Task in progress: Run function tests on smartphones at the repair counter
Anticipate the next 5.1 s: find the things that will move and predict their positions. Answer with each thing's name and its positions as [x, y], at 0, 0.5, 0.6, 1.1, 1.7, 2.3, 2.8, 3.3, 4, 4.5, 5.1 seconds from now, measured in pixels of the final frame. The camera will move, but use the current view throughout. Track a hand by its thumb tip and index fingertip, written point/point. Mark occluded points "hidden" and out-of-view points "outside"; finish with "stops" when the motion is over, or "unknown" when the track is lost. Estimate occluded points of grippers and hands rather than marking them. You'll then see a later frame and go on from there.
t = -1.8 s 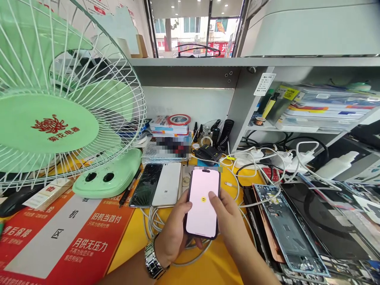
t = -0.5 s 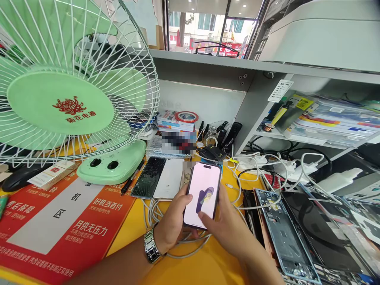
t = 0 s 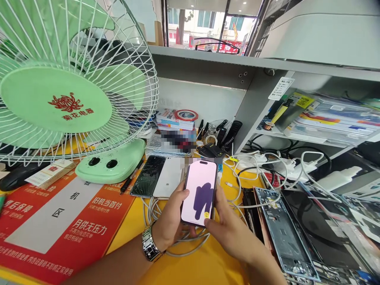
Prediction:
black-framed smartphone with lit screen: [199, 193] [199, 192] [199, 192] [197, 190] [197, 190] [198, 190] [197, 190] [198, 190] [200, 190] [199, 189] [206, 196]
left hand: [190, 189]/[200, 182] [189, 187]/[200, 181] [190, 187]/[200, 181] [187, 186]/[199, 178] [189, 187]/[199, 180] [191, 188]/[199, 177] [190, 188]/[199, 178] [191, 189]/[199, 176] [193, 192]/[198, 175] [192, 190]/[197, 174] [197, 196]/[203, 180]
right hand: [207, 214]/[203, 183] [208, 223]/[205, 177] [207, 222]/[203, 177] [202, 218]/[205, 175] [200, 221]/[205, 176] [202, 215]/[204, 179] [201, 217]/[203, 179] [201, 217]/[207, 176] [201, 203]/[206, 176] [198, 209]/[206, 176] [203, 197]/[210, 188]

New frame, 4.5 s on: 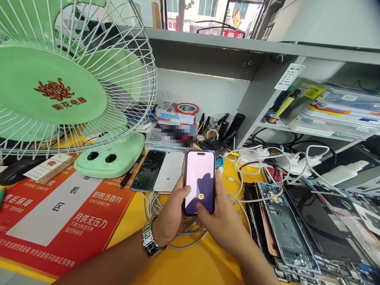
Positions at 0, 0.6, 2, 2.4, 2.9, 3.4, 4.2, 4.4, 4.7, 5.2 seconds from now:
black-framed smartphone with lit screen: [199, 184] [207, 190] [204, 187] [205, 187] [217, 202] [213, 199] [211, 198] [211, 199] [208, 196] [208, 195]
left hand: [193, 184]/[198, 168] [198, 190]/[204, 174] [194, 185]/[204, 172] [195, 187]/[205, 174] [206, 200]/[219, 187] [198, 188]/[212, 181] [196, 186]/[213, 182] [195, 186]/[214, 183] [193, 183]/[211, 179] [193, 183]/[211, 181]
right hand: [199, 203]/[207, 171] [204, 192]/[211, 182] [194, 209]/[216, 167] [196, 201]/[215, 171] [217, 183]/[226, 182] [207, 194]/[220, 177] [210, 196]/[217, 175] [221, 188]/[217, 177] [215, 197]/[213, 176] [218, 200]/[212, 182]

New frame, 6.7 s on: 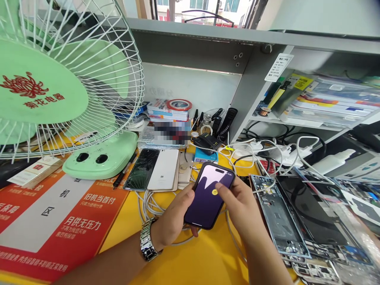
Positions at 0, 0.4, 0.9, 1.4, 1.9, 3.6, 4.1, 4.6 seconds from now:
black-framed smartphone with lit screen: [209, 196] [209, 195] [210, 196] [212, 196] [216, 199] [213, 198] [201, 187] [194, 180]
left hand: [192, 190]/[206, 182] [194, 191]/[205, 181] [198, 194]/[208, 182] [200, 195]/[213, 186] [204, 199]/[214, 191] [203, 197]/[214, 188] [186, 175]/[204, 171] [177, 171]/[201, 174]
right hand: [217, 182]/[215, 183] [211, 185]/[212, 180] [207, 187]/[214, 178] [210, 184]/[218, 173] [220, 177]/[223, 180] [207, 185]/[226, 165] [209, 186]/[223, 160] [203, 188]/[196, 176]

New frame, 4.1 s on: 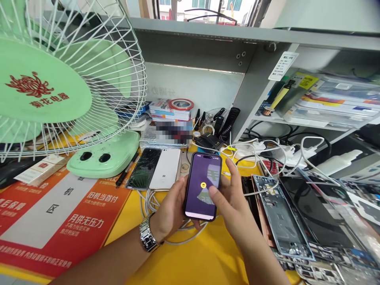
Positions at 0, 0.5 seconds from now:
black-framed smartphone with lit screen: [202, 187] [195, 180]
left hand: [188, 175]/[206, 171] [179, 170]/[202, 173]
right hand: [211, 185]/[225, 160] [205, 188]/[198, 175]

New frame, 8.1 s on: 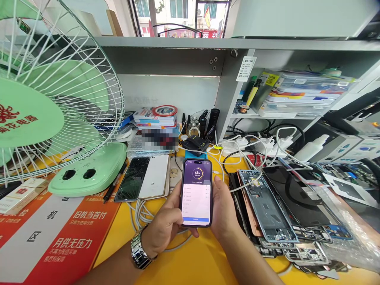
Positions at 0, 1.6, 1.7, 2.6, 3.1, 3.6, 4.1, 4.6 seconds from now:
left hand: [186, 221]/[193, 177] [185, 222]/[193, 176] [185, 222]/[192, 176] [186, 220]/[193, 176] [186, 220]/[195, 178] [187, 221]/[193, 176] [192, 197]/[187, 175] [188, 219]/[192, 176]
right hand: [212, 175]/[193, 178] [211, 176]/[190, 183] [212, 175]/[191, 181] [204, 184]/[196, 179] [199, 194]/[195, 181] [204, 186]/[196, 180] [205, 182]/[194, 178] [209, 178]/[195, 181]

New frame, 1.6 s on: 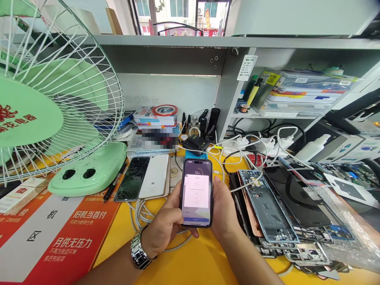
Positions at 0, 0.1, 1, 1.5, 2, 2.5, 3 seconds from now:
left hand: [186, 223]/[193, 176] [185, 222]/[192, 175] [186, 220]/[193, 176] [186, 220]/[195, 178] [188, 221]/[193, 176] [192, 197]/[187, 175] [188, 219]/[192, 176]
right hand: [212, 176]/[190, 183] [212, 175]/[191, 181] [204, 184]/[197, 179] [199, 194]/[195, 181] [204, 186]/[196, 180] [205, 182]/[194, 178] [209, 178]/[195, 181]

